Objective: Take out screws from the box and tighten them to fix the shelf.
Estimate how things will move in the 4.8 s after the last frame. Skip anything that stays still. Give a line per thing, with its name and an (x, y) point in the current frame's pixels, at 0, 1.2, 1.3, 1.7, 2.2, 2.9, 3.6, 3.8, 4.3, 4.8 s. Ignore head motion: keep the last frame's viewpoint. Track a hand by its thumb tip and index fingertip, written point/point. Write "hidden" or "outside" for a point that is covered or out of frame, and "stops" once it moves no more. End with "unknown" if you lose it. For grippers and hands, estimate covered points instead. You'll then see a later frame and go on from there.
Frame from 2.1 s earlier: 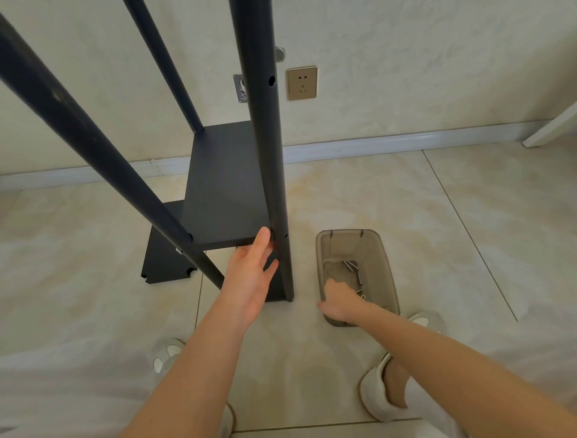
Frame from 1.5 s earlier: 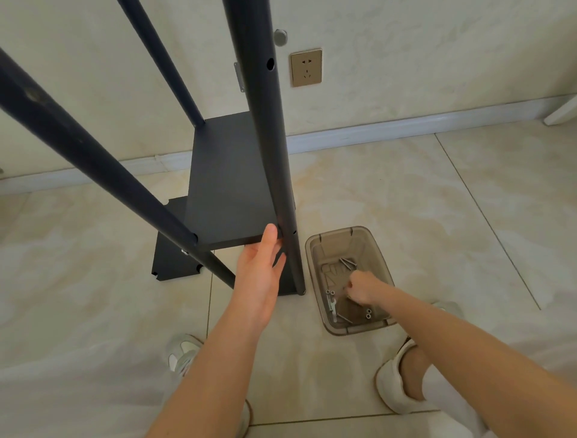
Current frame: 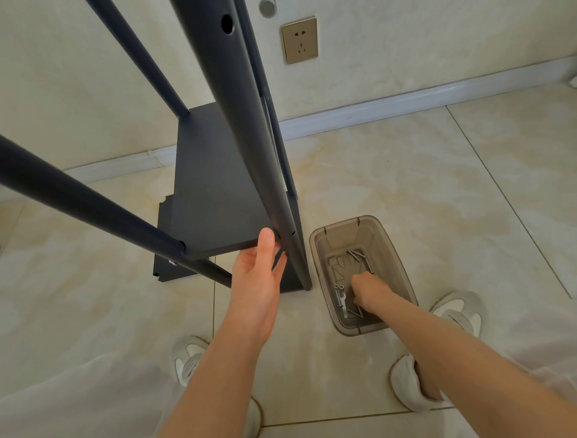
silver screw: hidden (301, 244) (301, 244) (299, 245) (300, 242) (295, 235) stops
left hand: (266, 233)/(279, 233) (271, 229)/(280, 222) (271, 228)/(280, 222) (271, 229)/(286, 225) (271, 229)/(283, 227) (271, 228)/(285, 227) (273, 230)/(284, 228) (272, 230)/(285, 229) (269, 227)/(283, 222) (268, 228)/(278, 231)
right hand: (363, 293)/(358, 288) (309, 251)/(306, 247) (308, 252)/(305, 246) (308, 249)/(303, 246) (308, 244)/(302, 240) (301, 234)/(295, 227) (296, 231)/(298, 229) (298, 236)/(295, 228) (297, 233)/(293, 234) (296, 233)/(292, 237)

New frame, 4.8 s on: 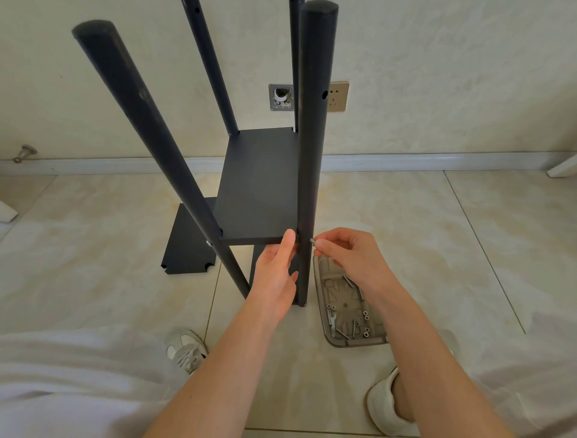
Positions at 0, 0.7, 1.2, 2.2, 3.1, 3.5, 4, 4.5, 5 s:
translucent grey plastic box: (351, 303) (351, 303) (351, 303) (351, 303) (351, 303) (351, 303) (351, 303) (351, 303) (390, 269)
left hand: (291, 232)/(297, 237) (291, 234)/(297, 239) (294, 235)/(293, 233) (312, 240)/(297, 222) stops
right hand: (314, 238)/(311, 240) (315, 237)/(314, 239) (313, 235)/(307, 209) (315, 214)/(304, 222) (341, 261)/(336, 264) (336, 301)/(334, 300) (340, 309)/(336, 306) (345, 291)/(343, 293) (376, 270)/(379, 254)

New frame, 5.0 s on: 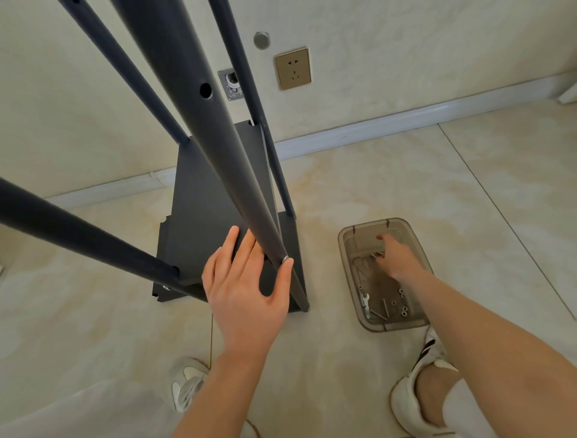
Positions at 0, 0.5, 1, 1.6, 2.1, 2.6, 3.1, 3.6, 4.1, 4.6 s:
black shelf rack with four poles: (212, 203) (209, 201) (206, 203) (138, 235) (141, 272) (170, 274) (193, 279) (201, 278) (203, 276) (205, 273)
silver screw: (286, 259) (284, 260) (280, 260) (185, 273) (170, 304) (191, 312) (215, 321) (221, 326) (223, 330) (226, 338)
left hand: (282, 258)/(267, 242) (283, 258)/(270, 241) (278, 262)/(266, 239) (194, 274)/(175, 253) (172, 305)/(171, 303) (191, 314)/(189, 309) (212, 321)/(215, 317) (222, 327)/(224, 325) (222, 324)/(214, 344) (232, 333)/(210, 278)
right hand: (378, 256)/(378, 237) (325, 222)/(322, 223) (284, 234)/(286, 239) (221, 232)/(223, 236) (222, 248)/(220, 252) (235, 260)/(235, 263) (251, 269)/(252, 274) (254, 275)/(255, 281) (258, 277)/(259, 284) (258, 284)/(260, 291)

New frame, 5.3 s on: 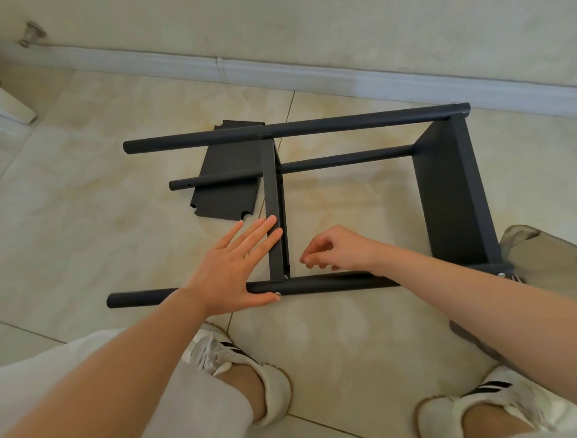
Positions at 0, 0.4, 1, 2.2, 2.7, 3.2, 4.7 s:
small metal nut: (302, 263) (287, 273) (288, 273) hidden hidden hidden hidden
right hand: (303, 257)/(299, 260) (284, 263)/(281, 268) (281, 268)/(279, 271) stops

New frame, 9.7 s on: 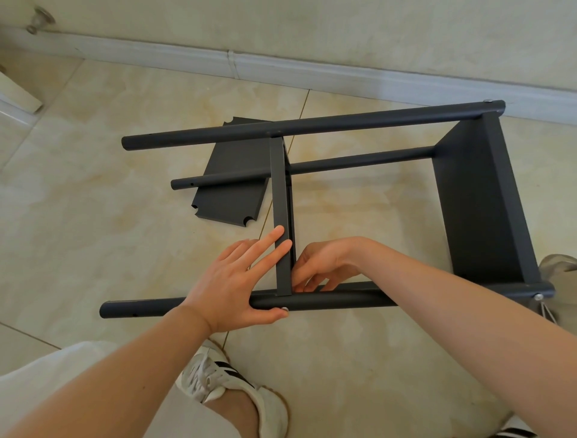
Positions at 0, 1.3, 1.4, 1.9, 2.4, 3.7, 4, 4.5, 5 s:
black shelf rack with four poles: (282, 212) (282, 212) (282, 212) (281, 213) (281, 215) (286, 215) (287, 212) (275, 164) (262, 89)
silver screw: (285, 309) (285, 308) (286, 309) (285, 308) (286, 306) (293, 286) (295, 276) (297, 201) (284, 216)
left hand: (289, 308)/(289, 240) (289, 307)/(288, 239) (289, 307)/(288, 239) (291, 306)/(290, 238) (290, 301)/(286, 254) (238, 281)/(234, 273) (239, 270)/(231, 260) (205, 168)/(193, 144) outside
right hand: (287, 287)/(285, 291) (287, 286)/(285, 290) (291, 286)/(288, 290) (288, 284)/(292, 294) (318, 306)/(312, 298) (327, 280)/(312, 276) (326, 275)/(313, 267) (331, 208)/(314, 203) (381, 194)/(364, 183)

